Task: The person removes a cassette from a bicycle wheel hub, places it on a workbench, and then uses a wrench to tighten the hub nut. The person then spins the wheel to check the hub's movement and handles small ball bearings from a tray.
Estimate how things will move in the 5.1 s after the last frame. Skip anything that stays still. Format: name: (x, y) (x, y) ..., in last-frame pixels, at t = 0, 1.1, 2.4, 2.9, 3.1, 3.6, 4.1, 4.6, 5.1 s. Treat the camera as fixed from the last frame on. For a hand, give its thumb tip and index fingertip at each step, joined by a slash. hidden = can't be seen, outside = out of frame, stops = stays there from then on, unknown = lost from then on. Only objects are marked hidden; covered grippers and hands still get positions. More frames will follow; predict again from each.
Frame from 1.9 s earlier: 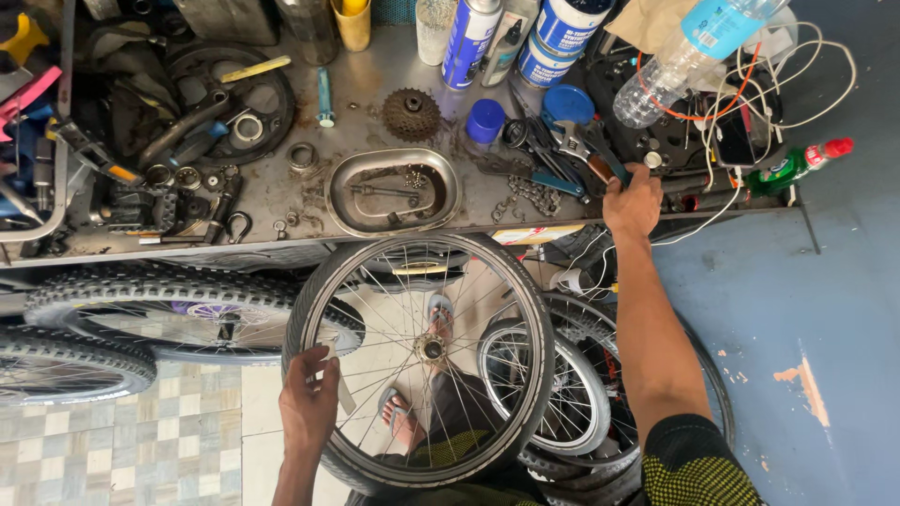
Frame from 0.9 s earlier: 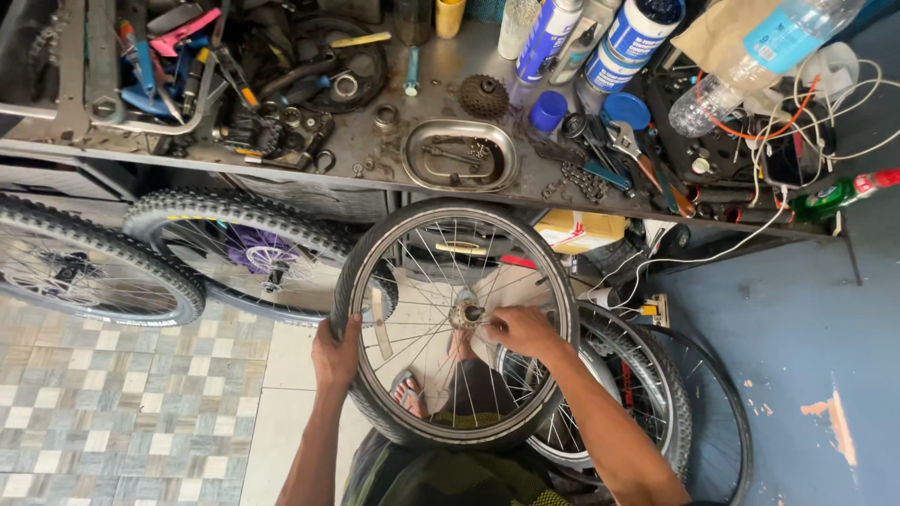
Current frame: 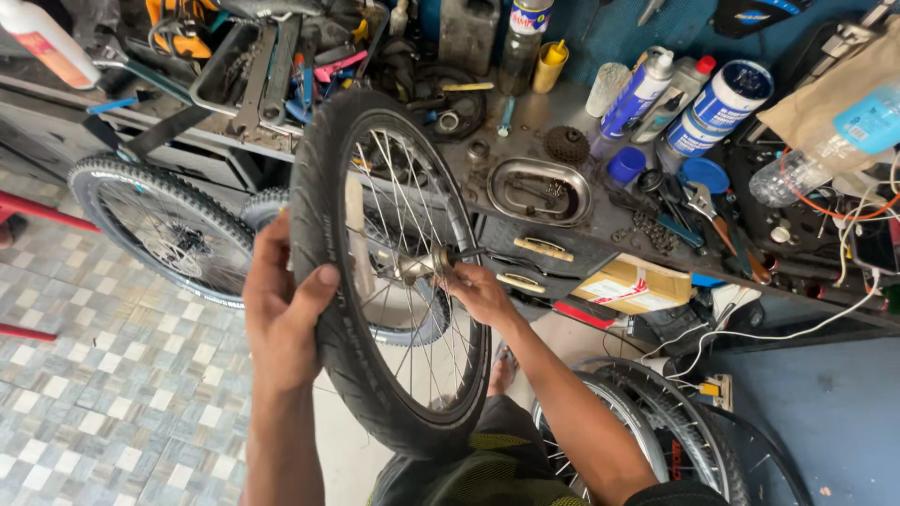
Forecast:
bicycle wheel with black road tire: (397, 273) (381, 303) (379, 314) (386, 314) stops
dark metal hub axle: (461, 256) (448, 267) (446, 279) stops
left hand: (329, 271)/(308, 217) (386, 297)/(394, 301) (388, 300)/(404, 311) (389, 301)/(412, 303) (394, 303)/(412, 304) (389, 291)/(404, 315) (390, 301)/(413, 310) stops

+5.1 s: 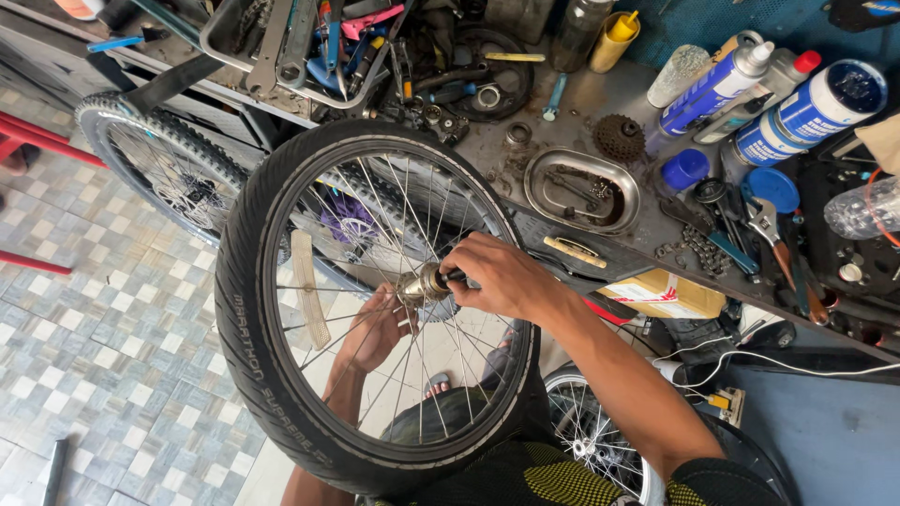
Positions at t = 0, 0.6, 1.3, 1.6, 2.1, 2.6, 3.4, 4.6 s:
bicycle wheel with black road tire: (378, 305) (379, 306) (379, 306) (378, 304) (378, 302) (484, 277) (472, 270) (476, 250)
dark metal hub axle: (453, 277) (454, 276) (454, 277) (455, 275) (457, 278) (481, 272) (516, 265) (521, 256)
left hand: (388, 288)/(406, 295) (389, 281)/(404, 295) (384, 286)/(412, 290) (385, 287)/(402, 297) (383, 278)/(396, 303) (405, 262)/(407, 268) (408, 254)/(406, 258) (415, 251)/(412, 252)
right hand: (453, 285)/(451, 271) (454, 285)/(452, 272) (457, 288)/(453, 272) (457, 288)/(453, 272) (457, 288)/(456, 270) (507, 287)/(509, 262) (509, 274)/(512, 254) (517, 260)/(518, 248)

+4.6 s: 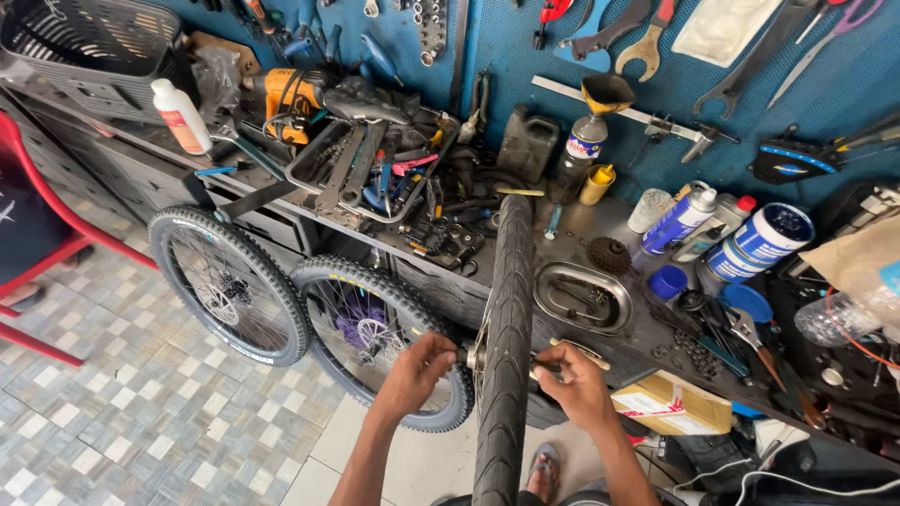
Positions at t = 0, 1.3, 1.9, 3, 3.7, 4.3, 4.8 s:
bicycle wheel with black road tire: (503, 358) (494, 362) (495, 360) (494, 359) (490, 361) (476, 363) (484, 365)
dark metal hub axle: (543, 367) (533, 368) (533, 363) (532, 362) (529, 362) (521, 371) (521, 370)
left hand: (452, 354)/(449, 356) (443, 349)/(444, 359) (447, 357)/(445, 351) (444, 352)/(444, 349) (445, 350)/(443, 354) (442, 350)/(438, 367) (443, 350)/(436, 371)

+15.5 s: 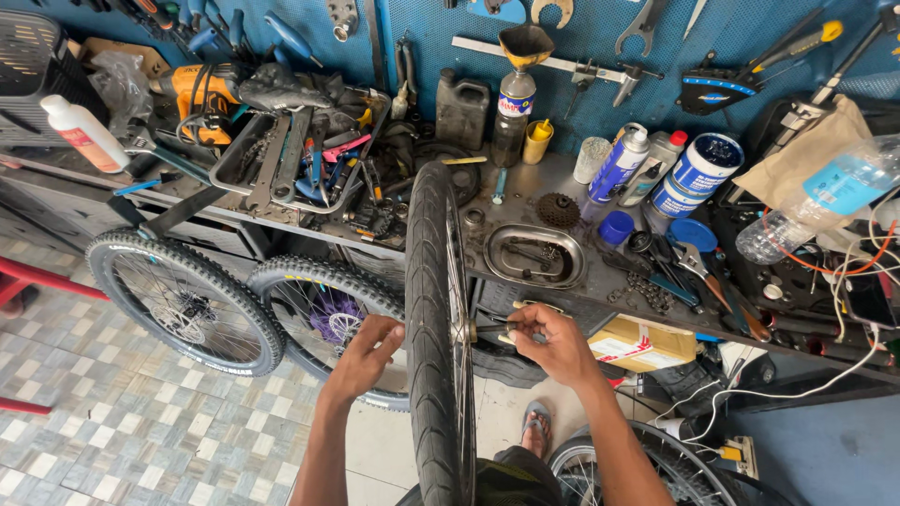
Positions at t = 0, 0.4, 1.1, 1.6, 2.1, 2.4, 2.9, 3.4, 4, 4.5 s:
bicycle wheel with black road tire: (440, 332) (443, 330) (443, 330) (438, 332) (440, 332) (440, 332) (440, 332) (437, 333) (431, 337) (424, 340)
dark metal hub axle: (494, 329) (496, 328) (497, 328) (497, 329) (499, 329) (499, 329) (501, 329) (505, 331) (544, 277) (536, 276)
left hand: (400, 327)/(401, 340) (400, 338)/(402, 333) (402, 332)/(402, 334) (400, 322)/(401, 337) (400, 331)/(402, 339) (398, 336)/(401, 337) (398, 329)/(406, 336) (397, 322)/(407, 344) (400, 336)/(411, 340) (402, 356)/(406, 347)
right hand: (512, 336)/(511, 322) (514, 338)/(514, 322) (516, 337)/(515, 323) (515, 339)/(515, 324) (518, 338)/(517, 322) (518, 338)/(518, 323) (518, 338)/(519, 322) (524, 337)/(524, 320) (555, 282)/(563, 259) (515, 311)/(511, 297)

